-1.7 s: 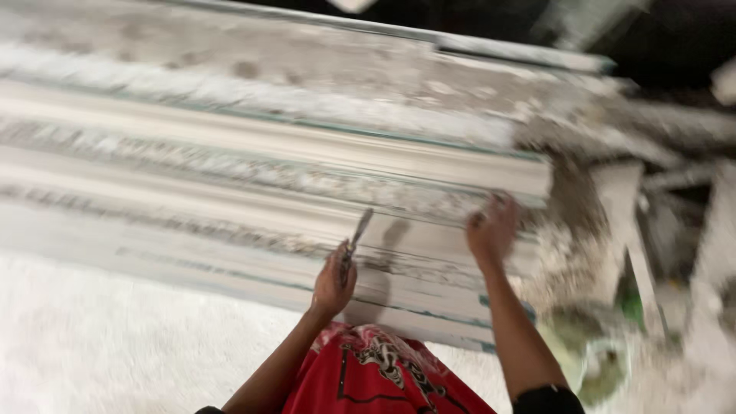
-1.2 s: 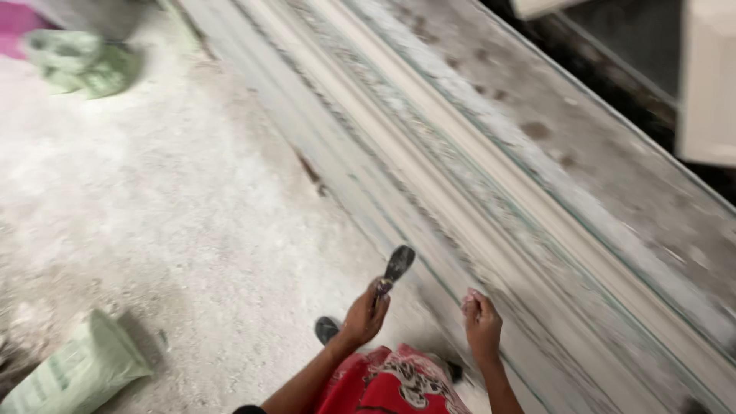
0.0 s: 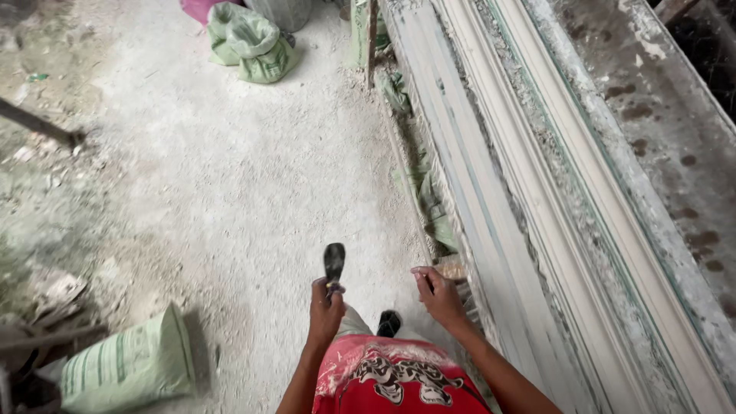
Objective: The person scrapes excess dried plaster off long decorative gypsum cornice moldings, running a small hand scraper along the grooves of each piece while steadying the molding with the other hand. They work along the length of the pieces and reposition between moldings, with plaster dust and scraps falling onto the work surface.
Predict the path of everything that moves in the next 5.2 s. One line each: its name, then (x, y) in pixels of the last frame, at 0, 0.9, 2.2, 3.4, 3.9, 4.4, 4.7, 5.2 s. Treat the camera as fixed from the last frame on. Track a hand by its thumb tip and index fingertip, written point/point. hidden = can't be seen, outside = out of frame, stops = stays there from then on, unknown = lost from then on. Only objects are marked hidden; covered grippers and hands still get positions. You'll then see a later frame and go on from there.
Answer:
small metal hand scraper: (333, 273) (400, 122) (480, 79) (463, 32) (473, 35) (482, 23) (482, 28) (491, 40)
left hand: (338, 291)/(336, 285) (399, 122)/(392, 136) (469, 78)/(475, 76) (458, 18)/(466, 9) (459, 30)/(471, 32) (473, 14)/(486, 25) (476, 13)/(483, 29) (487, 24)/(494, 41)
right hand: (418, 278)/(414, 273) (410, 156)/(413, 156) (478, 70)/(486, 72) (458, 40)/(468, 44) (486, 128)/(494, 129) (509, 182)/(521, 187) stops

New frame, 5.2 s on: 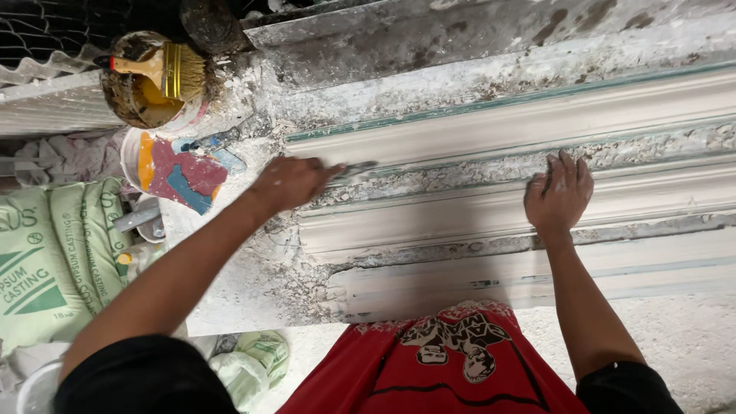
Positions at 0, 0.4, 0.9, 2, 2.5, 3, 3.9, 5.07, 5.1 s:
small metal hand scraper: (347, 171) (418, 159) (459, 153) (511, 163) (445, 155) (482, 147) (494, 134) (517, 141) (517, 140)
left hand: (324, 177)/(347, 164) (393, 169)/(410, 155) (423, 165)/(454, 144) (478, 182)/(483, 164) (432, 165)/(440, 156) (479, 151)/(471, 151) (483, 146)/(484, 131) (489, 149)/(514, 134) (490, 151)/(514, 134)
right hand: (542, 174)/(551, 159) (542, 174)/(551, 158) (540, 175)/(550, 158) (535, 176)/(546, 159) (529, 179)/(540, 161) (520, 178)/(533, 159) (661, 142)/(682, 121) (669, 152)/(680, 131) (669, 152)/(680, 131)

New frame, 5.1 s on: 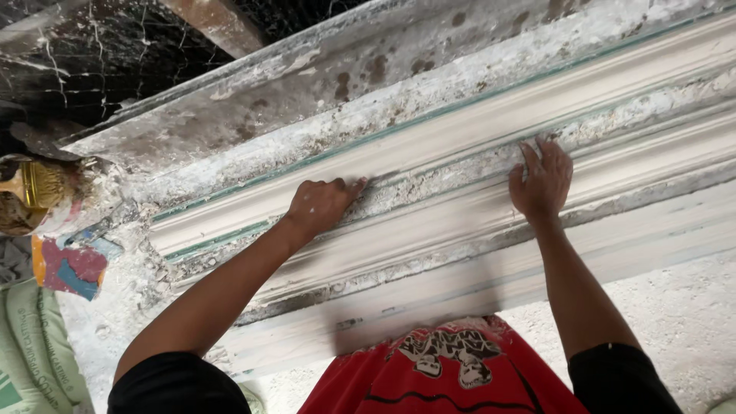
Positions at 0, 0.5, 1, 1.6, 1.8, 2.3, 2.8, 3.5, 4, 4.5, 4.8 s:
small metal hand scraper: (368, 182) (363, 185) (378, 181) (371, 184) (380, 180) (424, 162) (397, 171) (455, 149) (390, 173) (506, 129) (365, 193)
left hand: (344, 196)/(364, 177) (344, 202)/(357, 182) (361, 189)/(382, 173) (348, 194)/(370, 176) (362, 194)/(369, 178) (394, 176)/(419, 155) (369, 184)/(387, 167) (438, 161)/(451, 146) (369, 185)/(382, 164) (483, 137)/(494, 123) (355, 205)/(371, 181)
right hand: (519, 165)/(523, 144) (517, 176)/(526, 154) (519, 174)/(527, 151) (518, 177)/(525, 155) (517, 174)/(524, 153) (517, 170)/(524, 150) (514, 173)/(522, 152) (512, 171)/(520, 151) (507, 168)/(515, 148) (495, 172)/(503, 154) (607, 141)/(611, 122)

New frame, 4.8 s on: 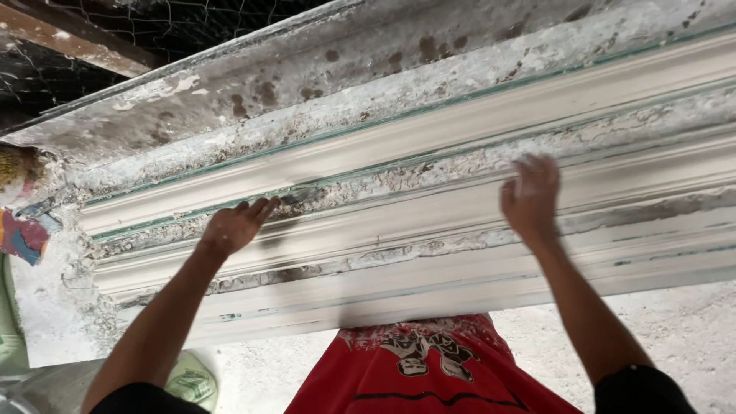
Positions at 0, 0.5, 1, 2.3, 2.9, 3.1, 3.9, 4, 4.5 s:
small metal hand scraper: (282, 202) (432, 163) (547, 136) (560, 112) (539, 113) (580, 106) (520, 134) (477, 149) (711, 93)
left hand: (270, 212)/(290, 192) (401, 176)/(422, 157) (521, 154)/(517, 154) (535, 118)/(544, 108) (515, 130)/(528, 111) (551, 120)/(566, 99) (499, 144)/(512, 126) (461, 160)/(486, 138) (681, 108)/(677, 98)
right hand: (505, 179)/(510, 162) (533, 166)/(540, 142) (527, 165)/(542, 142) (524, 162)/(555, 132) (681, 120)/(708, 92) (675, 123)/(695, 94) (668, 132)/(683, 107) (667, 132)/(682, 108) (689, 120)/(709, 92)

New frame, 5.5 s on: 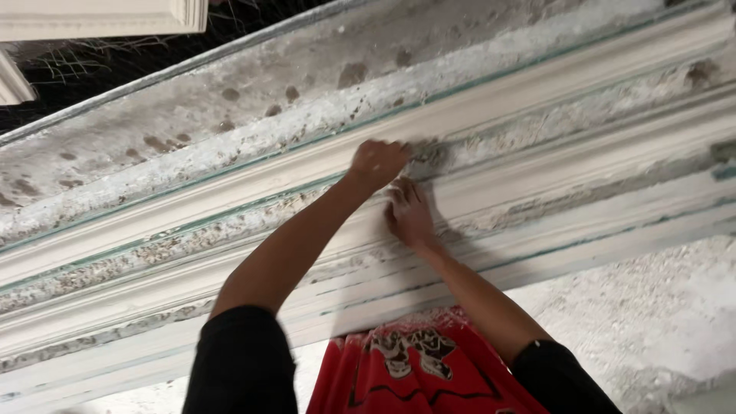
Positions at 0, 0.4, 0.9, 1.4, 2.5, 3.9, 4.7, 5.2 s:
small metal hand scraper: (419, 149) (351, 167) (411, 151) (426, 147) (468, 140) hidden (471, 143) (464, 137)
left hand: (398, 160)/(403, 151) (341, 175)/(340, 162) (398, 162)/(401, 145) (412, 155)/(410, 147) (453, 145)/(454, 146) (503, 156)/(505, 150) (458, 166)/(462, 146) (473, 155)/(472, 152)
right hand: (392, 201)/(394, 187) (508, 145)/(518, 123) (510, 150)/(521, 126) (516, 150)/(522, 124) (515, 161)/(522, 134) (509, 157)/(519, 130) (493, 161)/(501, 138) (483, 165)/(500, 129)

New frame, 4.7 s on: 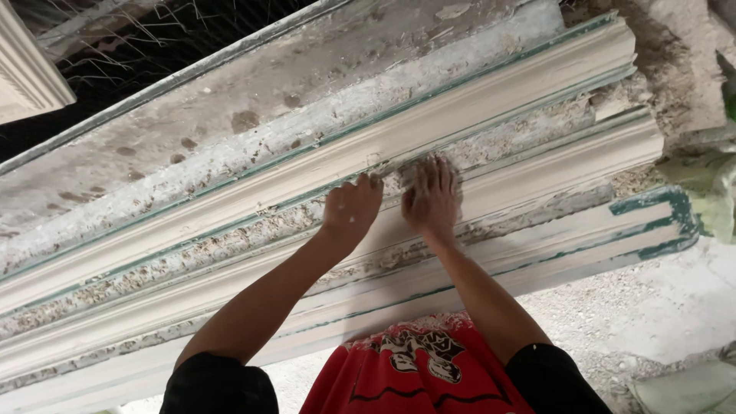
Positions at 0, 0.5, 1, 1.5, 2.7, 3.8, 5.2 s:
small metal hand scraper: (378, 176) (373, 169) (368, 163) (386, 150) (412, 148) (476, 121) (457, 139)
left hand: (366, 201)/(370, 180) (387, 185)/(387, 181) (360, 173)/(358, 160) (379, 155)/(375, 157) (399, 157)/(402, 142) (449, 134)/(451, 123) (424, 161)/(445, 138)
right hand: (411, 187)/(421, 161) (403, 191)/(417, 154) (541, 131)/(551, 106) (537, 139)/(543, 109) (534, 145)/(539, 116) stops

